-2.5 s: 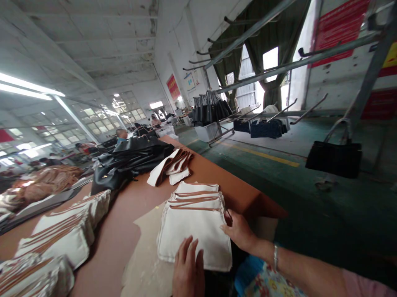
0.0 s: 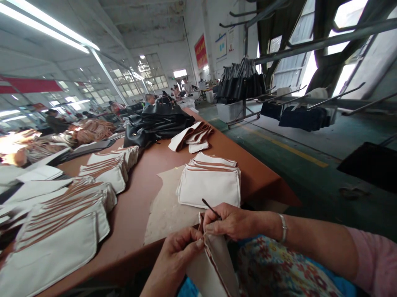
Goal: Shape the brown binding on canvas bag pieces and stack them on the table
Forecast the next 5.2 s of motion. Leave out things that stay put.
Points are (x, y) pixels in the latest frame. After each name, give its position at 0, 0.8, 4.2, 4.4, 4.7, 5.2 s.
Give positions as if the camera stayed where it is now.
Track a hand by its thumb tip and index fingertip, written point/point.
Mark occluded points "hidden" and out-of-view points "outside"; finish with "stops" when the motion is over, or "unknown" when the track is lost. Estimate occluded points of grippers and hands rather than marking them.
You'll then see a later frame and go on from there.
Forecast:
thin dark metal hand tool: (211, 210) (221, 227) (207, 210) (216, 203) (221, 210) (228, 250)
white canvas bag piece with brown binding: (211, 264) (210, 260) hidden (217, 254) (217, 259) (219, 267)
left hand: (206, 241)/(204, 251) (201, 224)/(208, 242) unknown
right hand: (206, 233)/(208, 235) (213, 237)/(213, 242) (204, 239)/(209, 235) (214, 243)/(212, 234) (218, 241)/(217, 238) (221, 247)/(218, 246)

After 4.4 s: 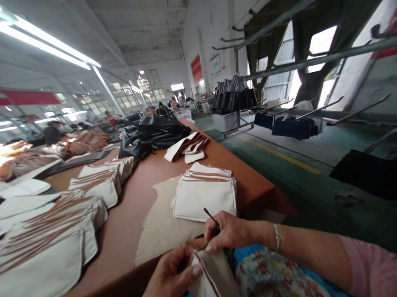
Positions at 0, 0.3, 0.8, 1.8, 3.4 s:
thin dark metal hand tool: (212, 217) (216, 225) (224, 268) (216, 265) (230, 263)
white canvas bag piece with brown binding: (212, 274) (214, 283) (214, 296) outside outside
left hand: (203, 269)/(199, 274) (203, 262)/(200, 270) (210, 263)/(209, 274) (214, 260)/(209, 277) (211, 249)/(213, 274)
right hand: (209, 262)/(208, 251) (214, 259)/(213, 255) (217, 266)/(214, 265) (216, 265)/(215, 262) (224, 262)/(223, 268)

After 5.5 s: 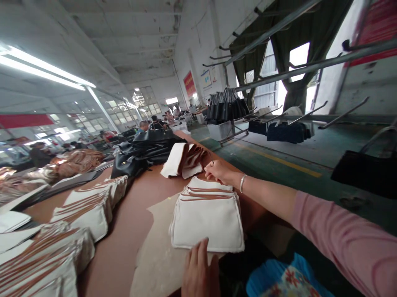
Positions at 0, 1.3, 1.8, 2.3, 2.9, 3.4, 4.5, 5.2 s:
thin dark metal hand tool: hidden (210, 187) (200, 215) (205, 296) outside outside outside outside
white canvas bag piece with brown binding: (207, 224) (209, 230) (209, 270) outside outside outside outside outside
left hand: (210, 256)/(209, 241) (231, 221)/(233, 227) (213, 281)/outside outside outside outside outside outside
right hand: (203, 168)/(204, 171) (217, 199)/(212, 199) (209, 225)/(196, 226) outside outside outside outside outside

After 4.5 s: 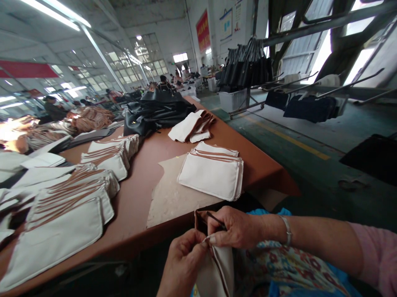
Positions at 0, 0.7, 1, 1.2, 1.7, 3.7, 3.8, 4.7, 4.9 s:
thin dark metal hand tool: (216, 219) (225, 224) (229, 226) (232, 227) (221, 227) hidden hidden (221, 250) (214, 203)
white canvas bag piece with brown binding: (214, 262) (211, 266) (217, 265) (221, 268) (224, 266) (186, 279) (201, 268) (222, 266) (218, 259)
left hand: (208, 240)/(204, 253) (202, 233)/(208, 252) (215, 243)/(213, 261) (216, 247)/(213, 262) (212, 245)/(210, 258) (200, 254)/(193, 263) (199, 260)/(189, 266) (212, 238)/(211, 249) (214, 235)/(211, 251)
right hand: (213, 245)/(216, 244) (218, 248)/(214, 253) (224, 252)/(221, 255) (222, 241)/(217, 240) (217, 242)/(227, 245) unknown

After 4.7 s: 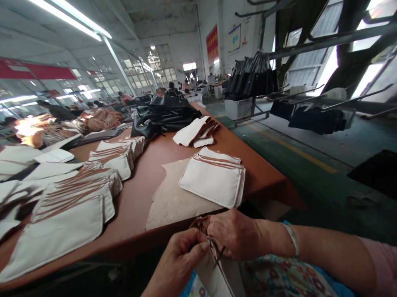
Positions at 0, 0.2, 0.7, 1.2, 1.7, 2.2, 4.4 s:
thin dark metal hand tool: (219, 257) (214, 208) (217, 211) (218, 211) (219, 219) (233, 235) hidden
white canvas bag piece with brown binding: (218, 272) (215, 265) (220, 267) (221, 268) (226, 269) (222, 269) (195, 130)
left hand: (211, 242)/(209, 254) (212, 239)/(209, 256) (207, 240)/(205, 251) (215, 240)/(211, 252) (211, 241)/(213, 247) unknown
right hand: (214, 245)/(215, 245) (213, 232)/(214, 235) (214, 252)/(216, 243) (217, 243)/(216, 240) (219, 241)/(217, 237) (226, 242)/(222, 247) (219, 136)/(220, 140)

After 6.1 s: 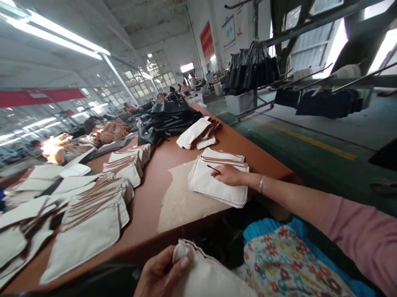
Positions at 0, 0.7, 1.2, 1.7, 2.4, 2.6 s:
thin dark metal hand tool: (213, 169) (218, 244) (260, 289) (250, 273) (239, 263) (239, 259)
white canvas bag piece with brown binding: (205, 275) outside outside outside outside outside
left hand: (191, 264)/(190, 268) outside outside outside (233, 290)/outside (230, 286)/outside
right hand: (216, 179)/(210, 178) (212, 284)/(213, 283) outside outside (241, 289)/(244, 292) (238, 287)/(242, 290)

